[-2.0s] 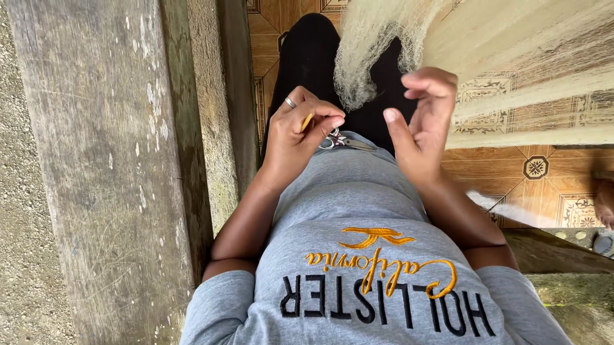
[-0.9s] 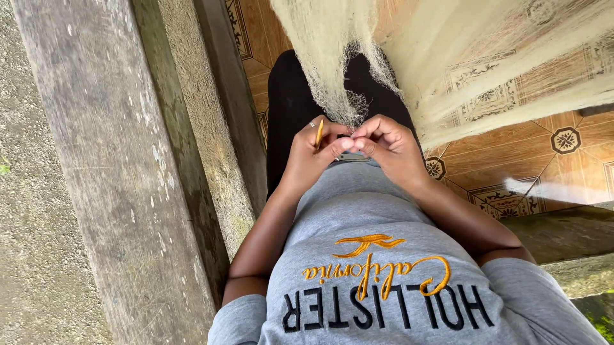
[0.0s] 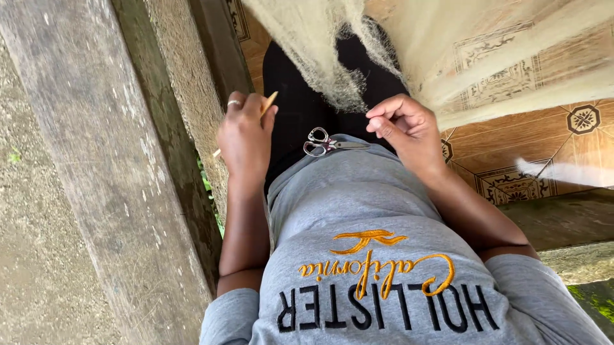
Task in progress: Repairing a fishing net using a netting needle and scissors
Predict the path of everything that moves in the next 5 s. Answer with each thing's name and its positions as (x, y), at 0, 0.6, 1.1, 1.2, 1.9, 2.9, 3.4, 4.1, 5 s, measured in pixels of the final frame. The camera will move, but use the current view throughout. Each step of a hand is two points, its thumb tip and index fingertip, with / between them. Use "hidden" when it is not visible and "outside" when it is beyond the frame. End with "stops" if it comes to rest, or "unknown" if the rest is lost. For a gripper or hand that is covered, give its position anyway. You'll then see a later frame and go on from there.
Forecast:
yellow netting needle: (251, 120) (294, 149) (313, 163) (313, 162) (314, 158) (312, 161) (312, 160) (306, 146) (352, 134)
small metal scissors: (332, 144) (332, 144) (346, 151) (349, 152) (353, 145) (351, 146) (351, 146) (332, 149) (314, 158)
pale mesh fishing net: (331, 62) (334, 50) (336, 57) (333, 58) (332, 59) (329, 60) (306, 57) stops
left hand: (273, 112)/(264, 111) (318, 156)/(320, 141) (338, 175)/(343, 148) (343, 172)/(345, 145) (342, 165)/(347, 142) (340, 167)/(343, 149) (339, 164)/(345, 148) (325, 161)/(320, 154) (369, 147)/(356, 156)
right hand: (370, 120)/(371, 112) (374, 118)/(375, 110) (386, 115)/(386, 113) (386, 117)/(386, 113) (381, 124)/(383, 121) (380, 127)/(386, 128) (379, 126)/(385, 128) (371, 130)/(367, 128) (360, 122)/(353, 122)

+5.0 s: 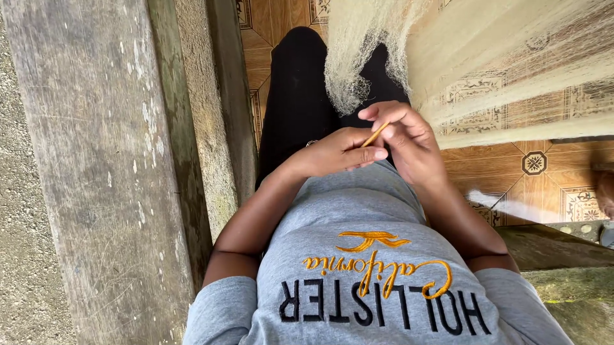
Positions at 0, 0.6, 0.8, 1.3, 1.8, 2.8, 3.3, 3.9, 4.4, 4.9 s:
yellow netting needle: (372, 138) (424, 128) (391, 154) (317, 106) (247, 41) (241, 57) (234, 49) (212, 39) (220, 40) (233, 36)
pale mesh fishing net: (355, 58) (355, 58) (355, 58) (355, 58) (353, 49) (342, 64) (341, 54) (345, 54) (332, 60) (346, 66)
left hand: (386, 153)/(370, 161) (304, 138)/(302, 125) (341, 156)/(340, 115) (347, 121)/(334, 107) (294, 52)/(291, 56) (262, 63)/(267, 73) (273, 76)/(262, 72) (255, 64)/(245, 66) (263, 64)/(251, 67) (266, 69)/(264, 69)
right hand: (384, 128)/(376, 127) (469, 110)/(460, 111) (415, 141)/(405, 145) (412, 93)/(417, 73) (450, 51)/(448, 53) (360, 102)/(356, 66) (410, 75)/(410, 76) (457, 52)/(464, 62) (418, 79)/(459, 47) (445, 78)/(474, 71)

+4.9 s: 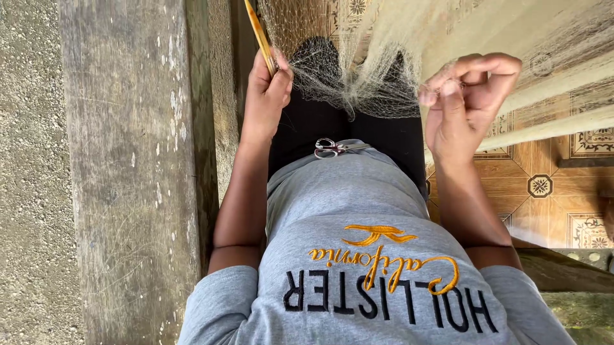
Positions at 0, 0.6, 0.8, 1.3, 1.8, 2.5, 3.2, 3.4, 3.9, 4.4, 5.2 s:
yellow netting needle: (261, 36) (281, 30) (288, 37) (296, 55) (302, 54) (321, 60) (281, 54) (276, 52) (290, 71) (317, 82) (322, 83)
pale mesh fishing net: (363, 62) (368, 48) (368, 48) (366, 53) (370, 62) (383, 59) (359, 67) (356, 67) (352, 67) (357, 63) (360, 62)
left hand: (288, 69)/(286, 67) (303, 64)/(302, 59) (309, 71)/(307, 67) (312, 88)/(311, 84) (320, 85)/(321, 80) (359, 89)/(349, 87) (314, 78)/(311, 77) (310, 74)/(307, 73) (323, 87)/(319, 91) (344, 99)/(340, 91) (349, 100)/(345, 94)
right hand: (450, 78)/(477, 72) (378, 115)/(370, 94) (382, 85)/(374, 67) (377, 56)/(387, 32) (371, 105)/(379, 106) (370, 112)/(378, 108) (391, 82)/(389, 82) (399, 75)/(389, 79) (379, 109)/(386, 93) (343, 111)/(355, 98) (350, 113)/(360, 99)

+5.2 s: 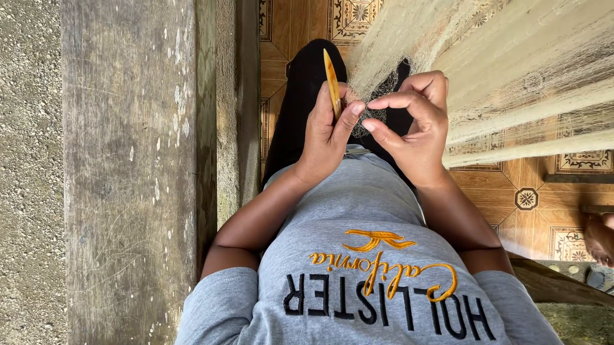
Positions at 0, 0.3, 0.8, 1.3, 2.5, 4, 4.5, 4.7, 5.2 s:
yellow netting needle: (333, 85) (334, 86) (309, 87) (342, 143) (384, 153) (389, 146) (386, 147) stops
small metal scissors: (349, 151) (349, 151) (349, 151) (342, 152) (391, 155) (402, 139) (396, 138) stops
pale mesh fishing net: (374, 67) (374, 67) (375, 76) (386, 64) (398, 58) stops
left hand: (359, 103)/(355, 98) (360, 104)/(355, 98) (336, 122)/(323, 120) (328, 159)/(332, 143) (387, 176)/(394, 148) (382, 159)/(394, 131) (374, 157)/(389, 132) stops
right hand: (361, 117)/(372, 103) (364, 108)/(372, 104) (389, 99)/(393, 97) (407, 98)/(410, 96) (439, 102)/(442, 103) (440, 113)/(444, 118) (431, 117)/(436, 120) stops

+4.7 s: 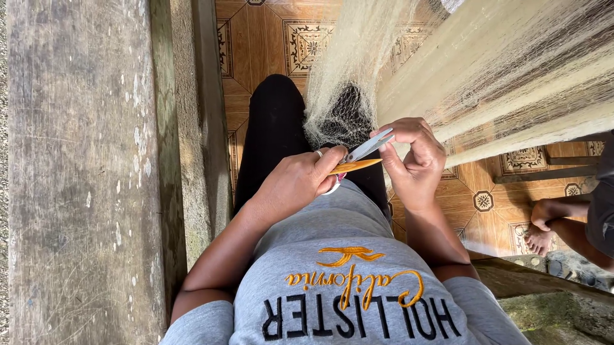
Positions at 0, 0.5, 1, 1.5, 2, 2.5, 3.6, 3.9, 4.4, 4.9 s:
yellow netting needle: (345, 168) (344, 169) (343, 171) (313, 159) (305, 168) (269, 108) (222, 74) (218, 74) (199, 70) (202, 72)
small metal scissors: (350, 159) (348, 160) (348, 162) (315, 172) (308, 175) stops
pale mesh fishing net: (345, 91) (346, 91) (335, 87) (335, 87) (331, 89) (327, 88) (323, 96) (323, 94) (324, 92) (315, 92)
left hand: (335, 178)/(345, 155) (333, 178)/(345, 153) (334, 181)/(344, 158) (304, 180)/(303, 168) (299, 184)/(303, 182) (314, 120)/(285, 94) (248, 78)/(250, 83) (247, 79)/(248, 84) (233, 80)/(236, 80) (236, 81)/(238, 83)
right hand: (376, 139)/(382, 141) (376, 138)/(382, 143) (374, 140)/(382, 144) (364, 143)/(365, 144) (341, 94)/(341, 72) (328, 89)/(328, 81) (443, 72)/(448, 68) (442, 80)/(449, 75) (422, 119)/(422, 115) (408, 83)/(418, 89)

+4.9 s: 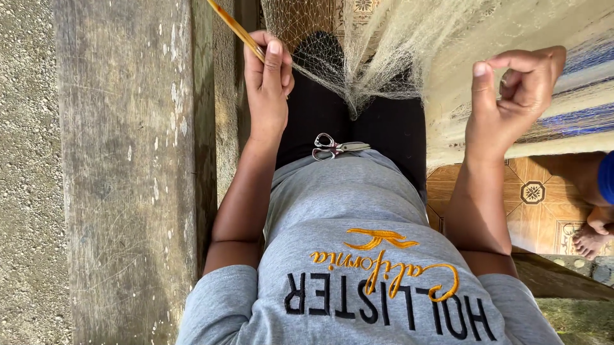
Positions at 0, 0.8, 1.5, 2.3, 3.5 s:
yellow netting needle: (240, 32) (234, 22) (252, 12) (249, 25) (268, 49)
pale mesh fishing net: (365, 62) (366, 59) (376, 62) (381, 60) (372, 62)
left hand: (276, 44)/(278, 47) (269, 33)/(273, 36) (288, 28)/(290, 32) (286, 41)/(287, 43) (303, 61)/(300, 70)
right hand: (483, 58)/(494, 65) (480, 96)/(498, 95) (478, 160)/(499, 162) (431, 86)/(430, 70) (411, 79)/(429, 83)

